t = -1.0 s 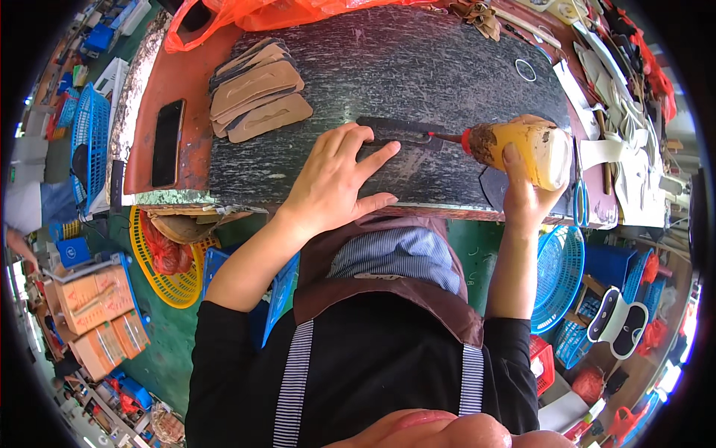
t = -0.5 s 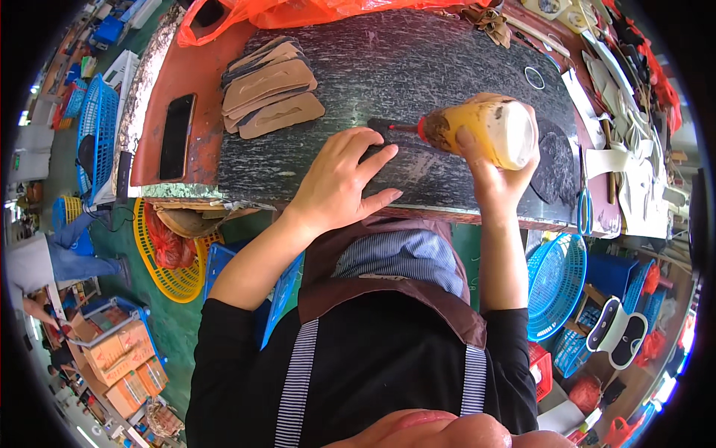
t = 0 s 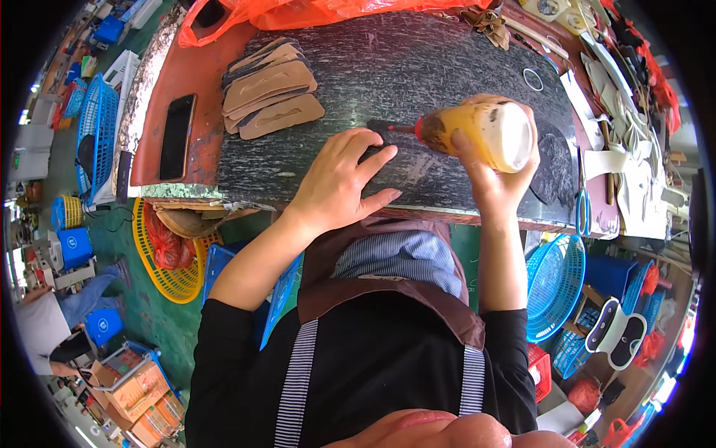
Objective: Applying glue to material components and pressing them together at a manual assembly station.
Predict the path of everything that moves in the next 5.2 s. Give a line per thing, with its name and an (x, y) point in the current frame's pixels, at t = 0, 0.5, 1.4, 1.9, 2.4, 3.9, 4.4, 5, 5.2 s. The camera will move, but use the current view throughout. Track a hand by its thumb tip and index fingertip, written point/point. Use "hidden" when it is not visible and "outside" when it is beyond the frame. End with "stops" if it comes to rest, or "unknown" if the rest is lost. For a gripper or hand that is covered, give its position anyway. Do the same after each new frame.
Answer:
glue bottle with red nozzle: (478, 133) (523, 155) (560, 167) (562, 169) (572, 171) stops
tied bundle of small tan strips: (487, 24) (487, 24) (487, 24) (488, 30) (442, 63) (437, 74) (465, 76) (458, 62) (458, 62)
single small tan strip: hidden hidden hidden hidden hidden hidden (477, 53) (529, 67) (502, 73)
left hand: (390, 188)/(397, 151) (390, 190)/(395, 152) (454, 71)/(470, 51) (481, 34)/(484, 21) (408, 58)/(428, 46) (422, 60)/(427, 56) (467, 86)/(469, 68) (483, 60)/(489, 29) (500, 83)/(505, 49)
right hand: (447, 138)/(484, 104) (505, 155)/(537, 129) (557, 178)/(575, 171) (561, 180)/(579, 175) (511, 133)/(520, 124) (451, 70)/(456, 65) (474, 68)/(481, 70) (529, 65)/(531, 58) (502, 73)/(502, 64)

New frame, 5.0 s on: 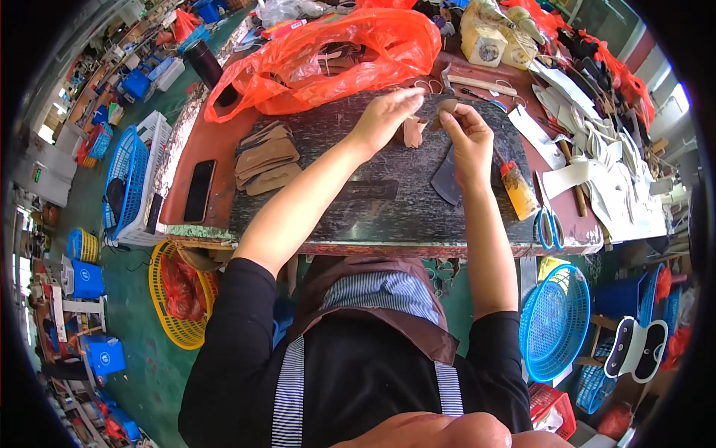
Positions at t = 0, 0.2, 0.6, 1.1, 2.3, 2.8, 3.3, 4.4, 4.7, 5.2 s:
dark oblong leather piece: (368, 190) (368, 190) (368, 190) (368, 190) hidden (368, 192) (334, 166) hidden hidden hidden
single small tan strip: (444, 112) (421, 124) (380, 155) (366, 188) hidden (371, 192) (340, 165) hidden hidden hidden
stack of brown oblong pieces: (266, 159) (266, 159) (266, 159) (266, 159) (266, 159) (266, 159) (266, 159) (271, 168) (292, 132) (374, 121)
left hand: (417, 119)/(419, 92) (418, 132)/(420, 105) (364, 156)/(364, 153) (341, 191)/(339, 190) (358, 236)/(360, 197) (355, 216)/(358, 195) (322, 169)/(330, 160) (277, 173)/(281, 164) (296, 155)/(298, 125) (306, 99)/(320, 95)
right hand: (443, 110)/(444, 104) (421, 123)/(421, 116) (395, 164)/(393, 163) (389, 186)/(394, 188) (355, 239)/(360, 194) (452, 131)/(460, 128) (469, 101)/(472, 104) (280, 178)/(276, 174) (282, 171)/(300, 126) (368, 138)/(353, 126)

